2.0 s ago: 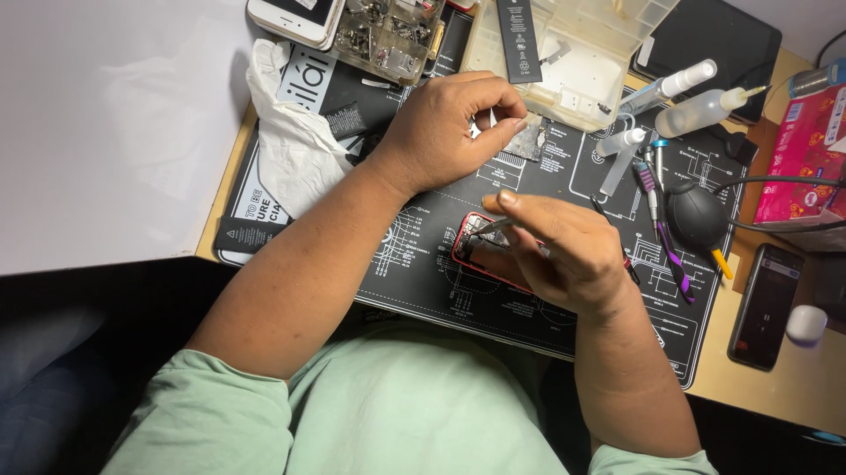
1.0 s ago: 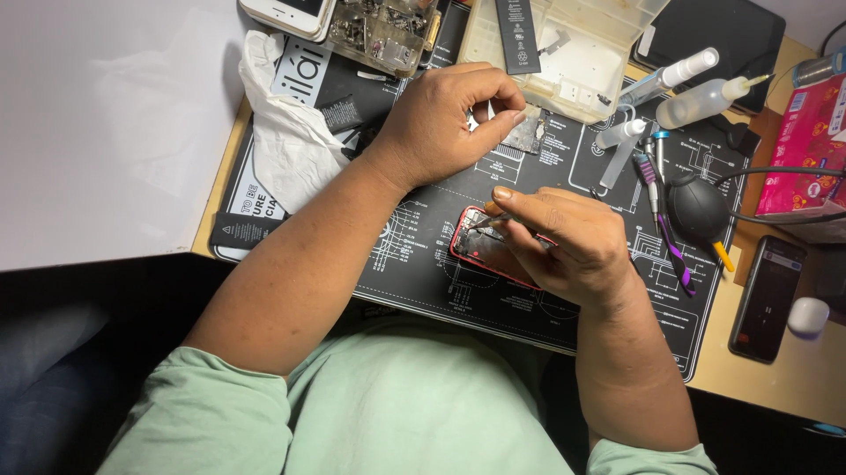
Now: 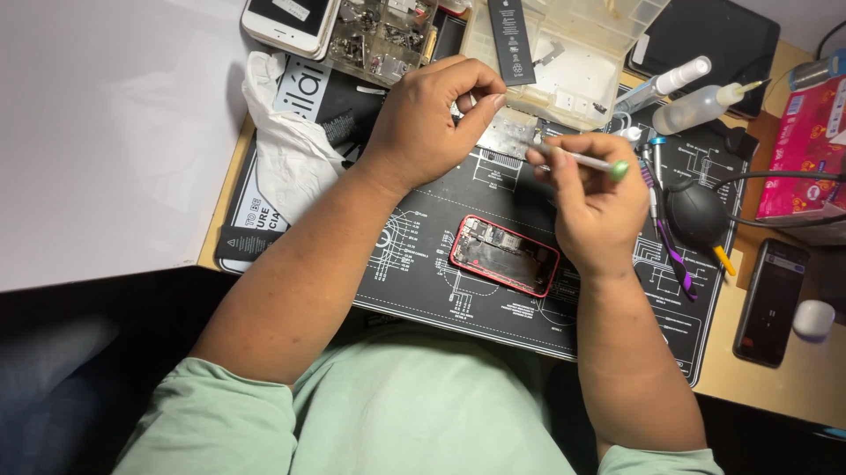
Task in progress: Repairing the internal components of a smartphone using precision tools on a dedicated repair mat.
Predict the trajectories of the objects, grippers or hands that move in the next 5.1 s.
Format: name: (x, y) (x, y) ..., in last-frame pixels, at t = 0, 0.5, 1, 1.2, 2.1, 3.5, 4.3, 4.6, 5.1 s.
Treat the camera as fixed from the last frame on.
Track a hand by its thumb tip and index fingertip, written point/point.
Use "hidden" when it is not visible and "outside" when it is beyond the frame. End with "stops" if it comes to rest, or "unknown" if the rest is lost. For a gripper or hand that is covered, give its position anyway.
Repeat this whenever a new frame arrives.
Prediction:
silver precision screwdriver with green cap: (575, 157) (544, 144) (574, 150) (572, 154) (578, 153) (577, 254) (560, 251) (548, 257) (549, 249)
left hand: (497, 98)/(496, 103) (498, 108)/(494, 112) (496, 149)/(493, 126) (492, 144)/(492, 136) (505, 142)/(497, 141) (506, 235)/(512, 231) stops
right hand: (559, 151)/(566, 150) (532, 146)/(532, 132) (561, 152)/(567, 139) (554, 154)/(559, 137) (562, 153)/(569, 142) (544, 254)/(550, 244) (538, 253)/(547, 248) (523, 252)/(531, 250) (544, 257)/(591, 226)

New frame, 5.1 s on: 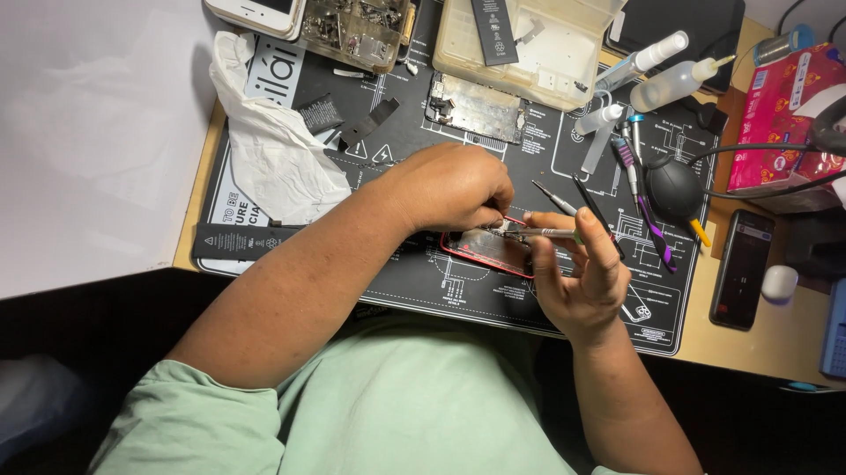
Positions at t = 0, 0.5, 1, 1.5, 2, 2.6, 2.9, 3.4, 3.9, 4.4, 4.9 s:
silver precision screwdriver with green cap: (542, 232) (545, 233) (545, 231) (544, 231) (546, 230) (548, 231) (642, 166) (596, 129) (581, 159) (512, 210) (503, 211)
left hand: (498, 221)/(500, 219) (497, 222)/(499, 219) (498, 221)/(500, 219) (498, 221)/(500, 218) (501, 222)/(495, 217) (501, 222)/(491, 217) (500, 159)/(496, 158) (448, 65)/(469, 58) (473, 102)/(492, 97) (483, 116)/(488, 121) (484, 118)/(487, 121)
right hand: (537, 240)/(584, 207) (540, 234)/(567, 209) (542, 230)/(564, 202) (537, 231)/(567, 204) (542, 230)/(570, 202) (532, 234)/(580, 199) (612, 166)/(636, 141) (573, 136)/(575, 126) (566, 165)/(627, 102) (500, 219)/(512, 186) (497, 222)/(504, 189)

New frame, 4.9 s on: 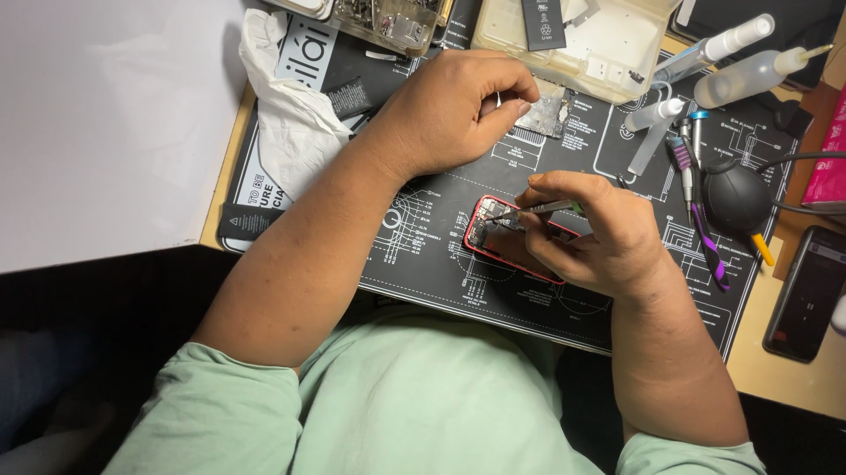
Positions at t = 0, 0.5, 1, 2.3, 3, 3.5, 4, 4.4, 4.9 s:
silver precision screwdriver with green cap: (537, 208) (525, 222) (520, 229) hidden (523, 212) (638, 213) (650, 250) (652, 248) (703, 247)
left hand: (524, 105)/(527, 108) (524, 106)/(531, 109) (528, 104)/(532, 110) (509, 21)/(522, 21) (515, 29)/(525, 27) (548, 119)/(544, 118) (537, 225)/(543, 220) (536, 221)/(536, 222) (535, 256)/(537, 259)
right hand: (529, 219)/(539, 184) (500, 225)/(514, 189) (506, 234)/(498, 199) (541, 256)/(504, 229) (524, 226)/(526, 183) (609, 227)/(680, 180) (610, 255)/(699, 218) (620, 253)/(698, 221) (681, 247)/(813, 235)

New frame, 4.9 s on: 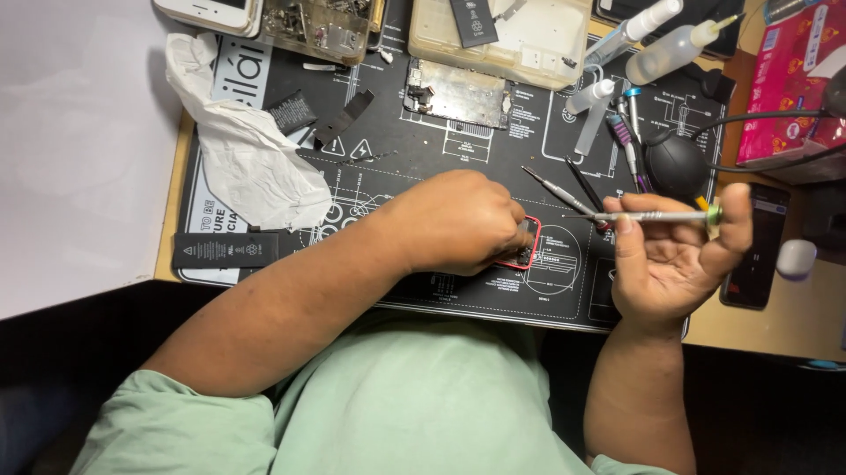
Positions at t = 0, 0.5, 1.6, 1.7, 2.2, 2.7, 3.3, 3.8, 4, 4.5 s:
silver precision screwdriver with green cap: (645, 216) (578, 160) (606, 182) (607, 182) (613, 185) stops
black tweezers: (587, 189) hidden hidden hidden (636, 161) (696, 238) (599, 233) (580, 244) stops
left hand: (494, 245)/(497, 248) (513, 191)/(501, 176) (501, 196)/(511, 193) (508, 239)/(510, 244) (509, 268)/(521, 244) (502, 260)/(518, 233) (499, 265)/(511, 239) (503, 264)/(503, 247) (504, 264)/(505, 246) (502, 263)/(498, 249)
right hand: (627, 219)/(736, 193) (567, 160)/(563, 150) (580, 178)/(595, 179) (578, 178)/(592, 177) (639, 173)/(650, 160) (672, 225)/(671, 191) (556, 230)/(555, 221) (536, 235)/(544, 228) stops

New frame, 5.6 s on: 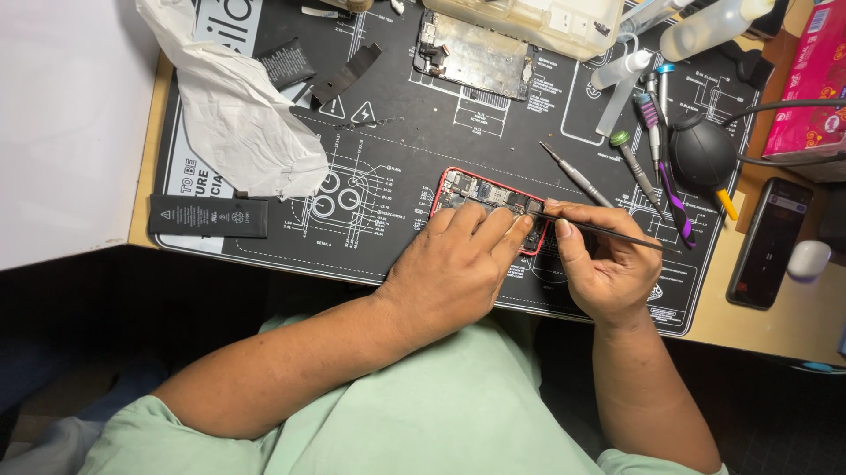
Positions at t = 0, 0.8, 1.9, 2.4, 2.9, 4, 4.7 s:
black tweezers: (607, 232) (596, 233) (594, 234) (586, 232) stops
right hand: (562, 223)/(566, 216) (552, 218)/(558, 213) (553, 218)/(556, 215) stops

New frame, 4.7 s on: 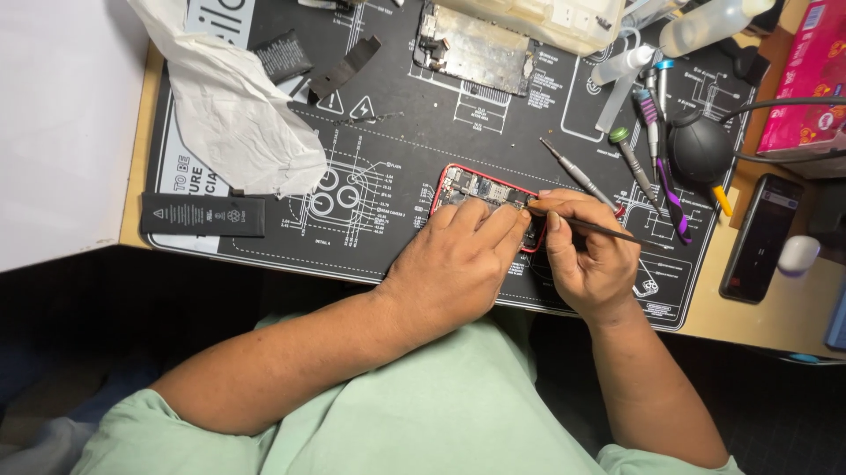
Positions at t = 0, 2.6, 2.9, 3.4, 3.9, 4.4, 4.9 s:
silver precision screwdriver with green cap: (636, 169) (636, 169) (636, 169) (709, 126) (672, 97) (667, 117) (659, 123)
black tweezers: (592, 226) (668, 185) stops
left hand: (504, 240)/(516, 220) (521, 144)/(506, 138) (515, 132)/(502, 133) (499, 131)/(504, 137) (531, 100)/(514, 117) (554, 72)/(554, 109) (556, 68)/(556, 106)
right hand: (551, 213)/(550, 213) (679, 329)/(673, 366) (670, 171)/(674, 153) (703, 149)/(710, 149) (633, 108)/(650, 88) (633, 113)/(645, 99) (619, 119)/(636, 107)

